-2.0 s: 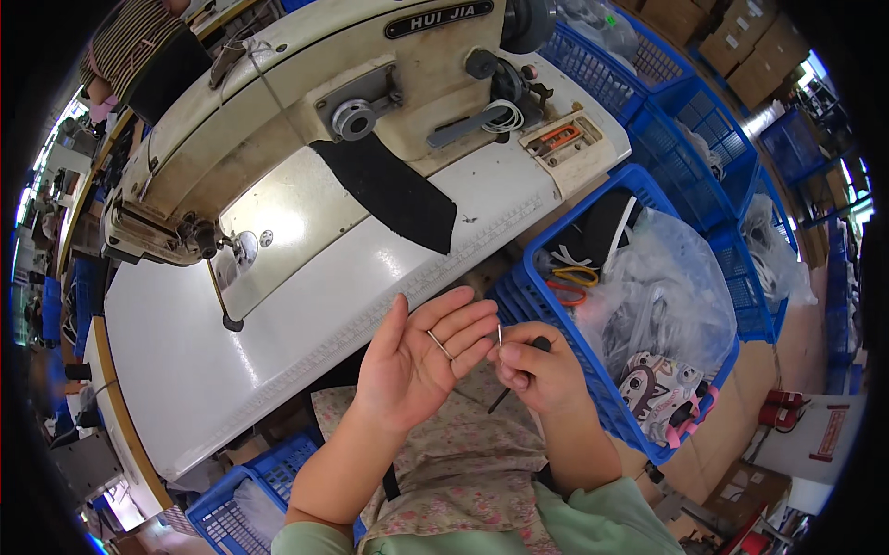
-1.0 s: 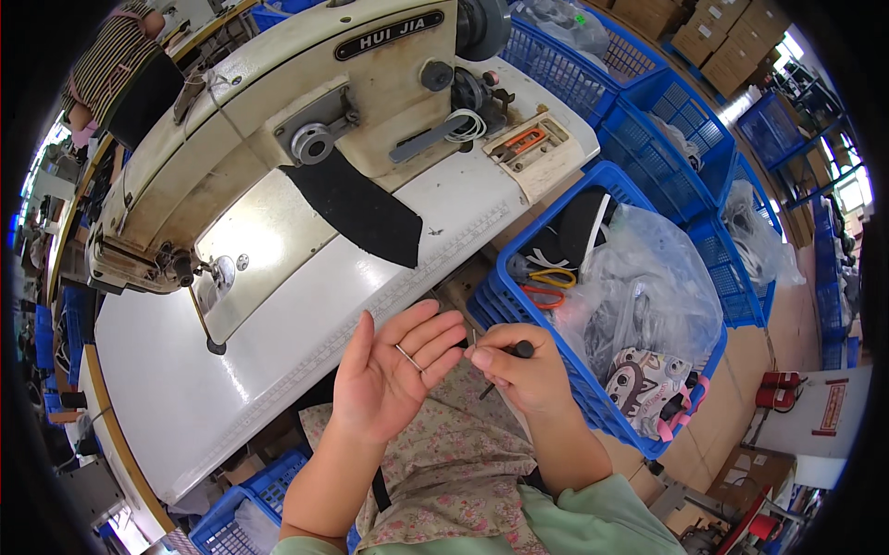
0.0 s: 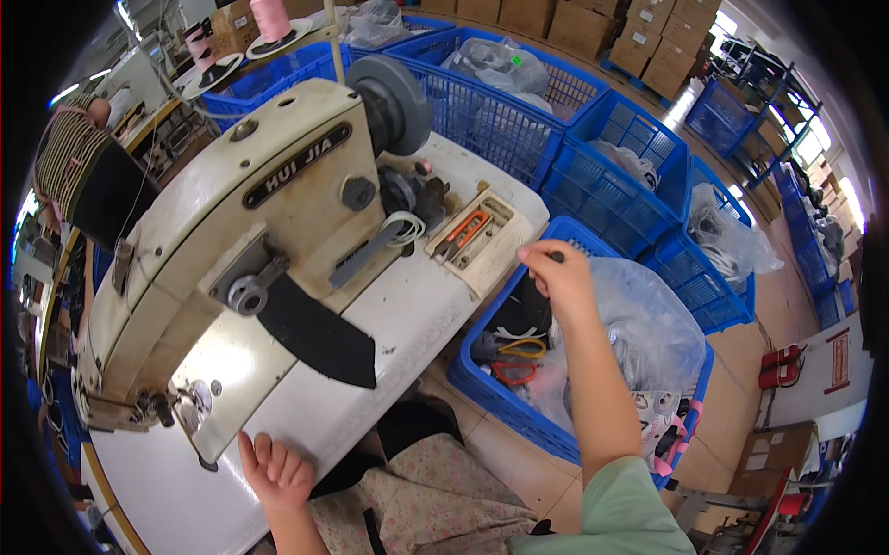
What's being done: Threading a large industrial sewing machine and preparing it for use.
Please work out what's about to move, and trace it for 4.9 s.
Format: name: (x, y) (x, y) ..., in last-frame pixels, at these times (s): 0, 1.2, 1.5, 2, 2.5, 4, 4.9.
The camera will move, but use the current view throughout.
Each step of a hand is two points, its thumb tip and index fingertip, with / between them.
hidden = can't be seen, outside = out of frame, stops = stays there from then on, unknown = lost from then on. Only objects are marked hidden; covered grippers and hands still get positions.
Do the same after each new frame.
black screwdriver: (554, 259) (507, 201) (510, 202) (528, 189) (524, 189) (332, 517) (346, 554)
sewing machine needle: hidden hidden hidden hidden hidden (293, 522) (300, 545)
left hand: (238, 435)/(259, 461) (237, 435)/(264, 470) (237, 436)/(265, 471) (258, 413)/(301, 384) (263, 412)/(309, 379) (271, 518)/(271, 506) (281, 544)/(286, 536)
right hand: (521, 253)/(521, 255) (492, 220)/(501, 217) (495, 222)/(505, 218) (505, 208)/(518, 208) (503, 205)/(517, 207) (302, 523)/(307, 519) (319, 549)/(313, 544)

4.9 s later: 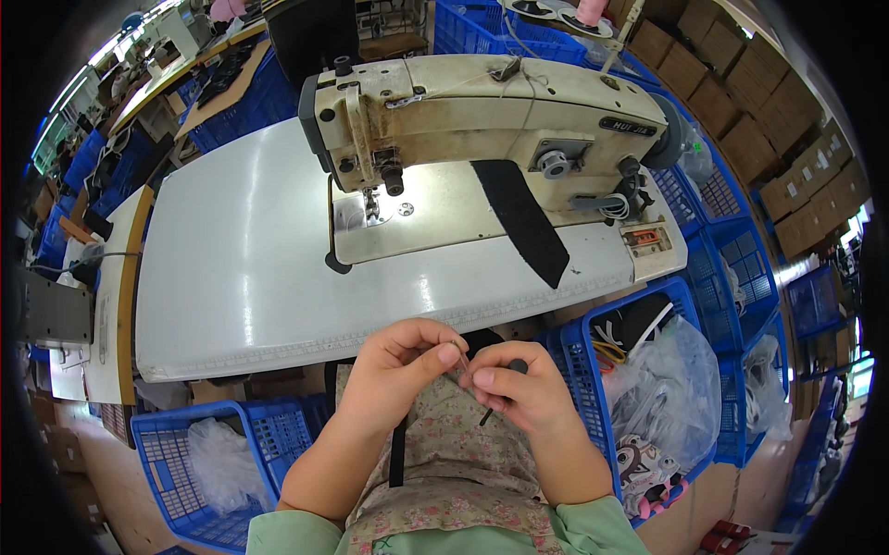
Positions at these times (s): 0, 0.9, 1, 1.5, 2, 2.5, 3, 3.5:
black screwdriver: (503, 390) (508, 384) (506, 382) (481, 344) (492, 274) stops
sewing machine needle: (464, 362) (464, 366) (463, 364) (416, 316) (368, 219) hidden hidden hidden
left hand: (452, 350)/(459, 346) (455, 364)/(455, 350) (454, 363)/(453, 352) (410, 308)/(408, 306) (361, 225)/(355, 224) (360, 212)/(354, 214) (363, 207)/(353, 211) (364, 205)/(354, 209)
right hand: (479, 375)/(466, 371) (466, 377)/(467, 373) (464, 374)/(464, 369) (450, 332)/(448, 325) (516, 226)/(483, 248) (522, 227)/(488, 251) unknown

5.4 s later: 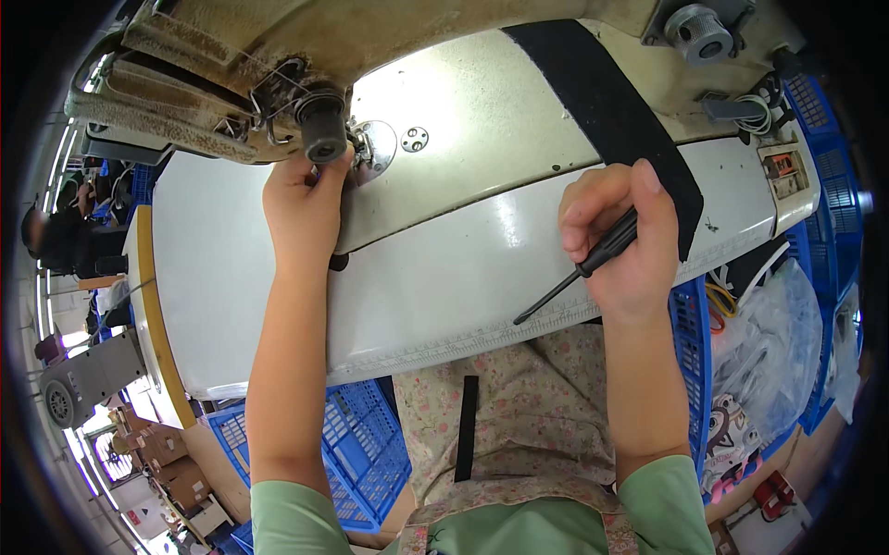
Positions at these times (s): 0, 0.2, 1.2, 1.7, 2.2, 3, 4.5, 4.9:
black screwdriver: (582, 269) (583, 270) hidden hidden hidden (447, 315) (449, 310) (471, 295)
sewing machine needle: hidden hidden hidden hidden (351, 208) (375, 266) (379, 257) (384, 229)
left hand: (346, 153)/(336, 162) (345, 156)/(336, 161) (281, 158)/(285, 151) (290, 167)/(292, 164) (330, 202)/(329, 197) (358, 254)/(359, 247) (371, 258)/(368, 246) (374, 237)/(373, 233)

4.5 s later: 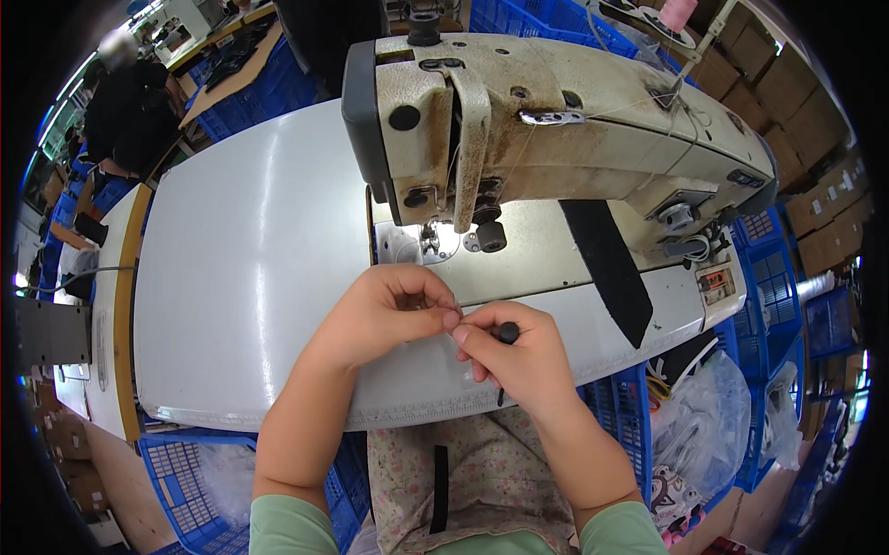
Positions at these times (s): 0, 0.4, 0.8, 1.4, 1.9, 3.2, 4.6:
black screwdriver: (504, 364) (513, 357) (549, 345) (548, 344) (548, 343) (550, 344) (517, 215)
sewing machine needle: (457, 321) (455, 301) (426, 240) (426, 231) (425, 228) hidden hidden
left hand: (453, 320)/(449, 311) (447, 305)/(443, 302) (423, 245)/(417, 235) (416, 234)/(413, 226) (419, 232)/(413, 222) (419, 223)/(409, 219) (406, 216)/(388, 220)
right hand: (460, 333)/(459, 336) (473, 321)/(464, 319) (549, 283)/(521, 289) (548, 280)/(523, 289) (550, 277)/(525, 288) (553, 278)/(527, 288) (535, 217)/(527, 217)

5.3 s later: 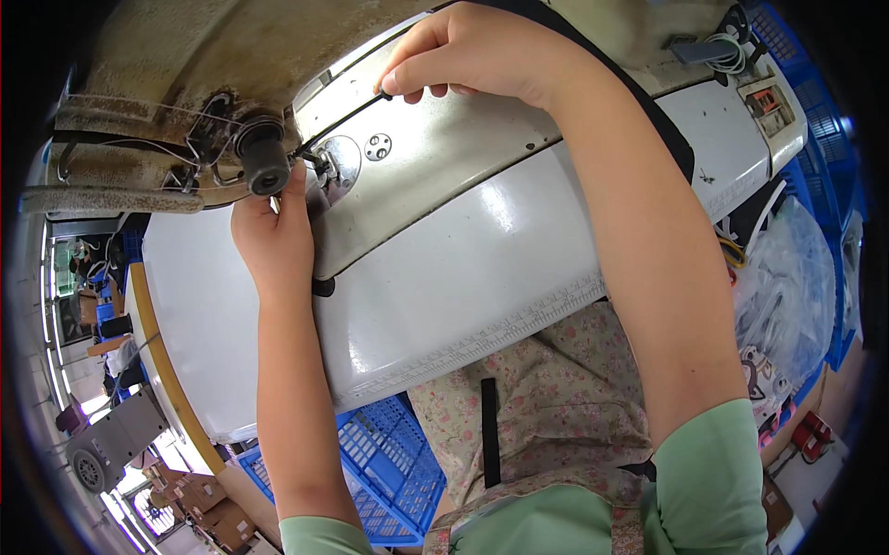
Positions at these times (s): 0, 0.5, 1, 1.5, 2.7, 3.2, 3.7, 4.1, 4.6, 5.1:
black screwdriver: (379, 96) (383, 98) (379, 106) (383, 103) (372, 116) (379, 124) (370, 124) (365, 126) stops
right hand: (397, 85)/(411, 93) (388, 95)/(406, 95) (379, 105)/(416, 108) (378, 109)/(406, 103) (379, 115)/(392, 107) (379, 131)/(393, 122) (385, 127)/(389, 124) (385, 126)/(389, 127) (381, 119)/(396, 122) (373, 119)/(396, 125)

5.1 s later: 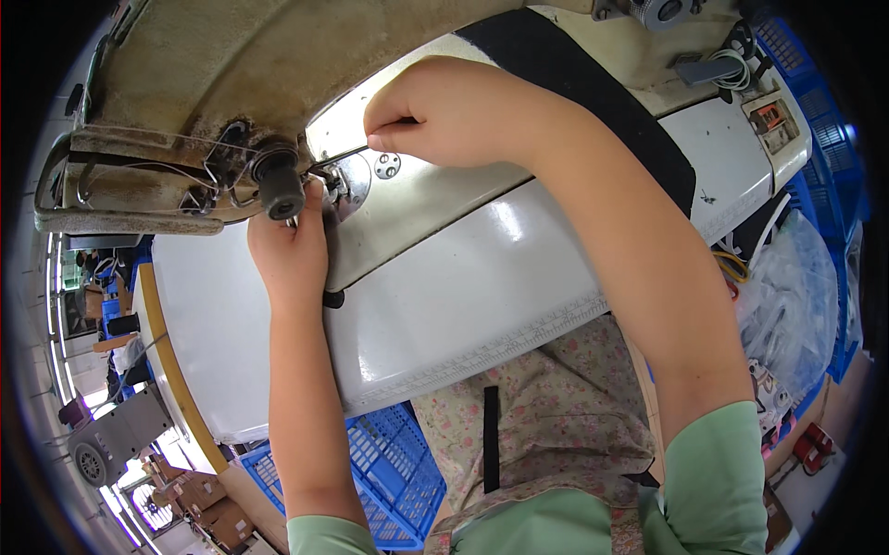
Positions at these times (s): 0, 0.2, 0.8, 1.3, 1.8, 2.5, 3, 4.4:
black screwdriver: (368, 146) (366, 151) (382, 113) (379, 116) (371, 121) (367, 134) (356, 147) (368, 124)
right hand: (381, 138)/(402, 142) (384, 154)/(401, 149) (402, 114)/(391, 107) (395, 114)/(382, 110) (396, 116)/(390, 116) (371, 140)/(396, 131) (368, 154)/(405, 154) (386, 133)/(381, 122)

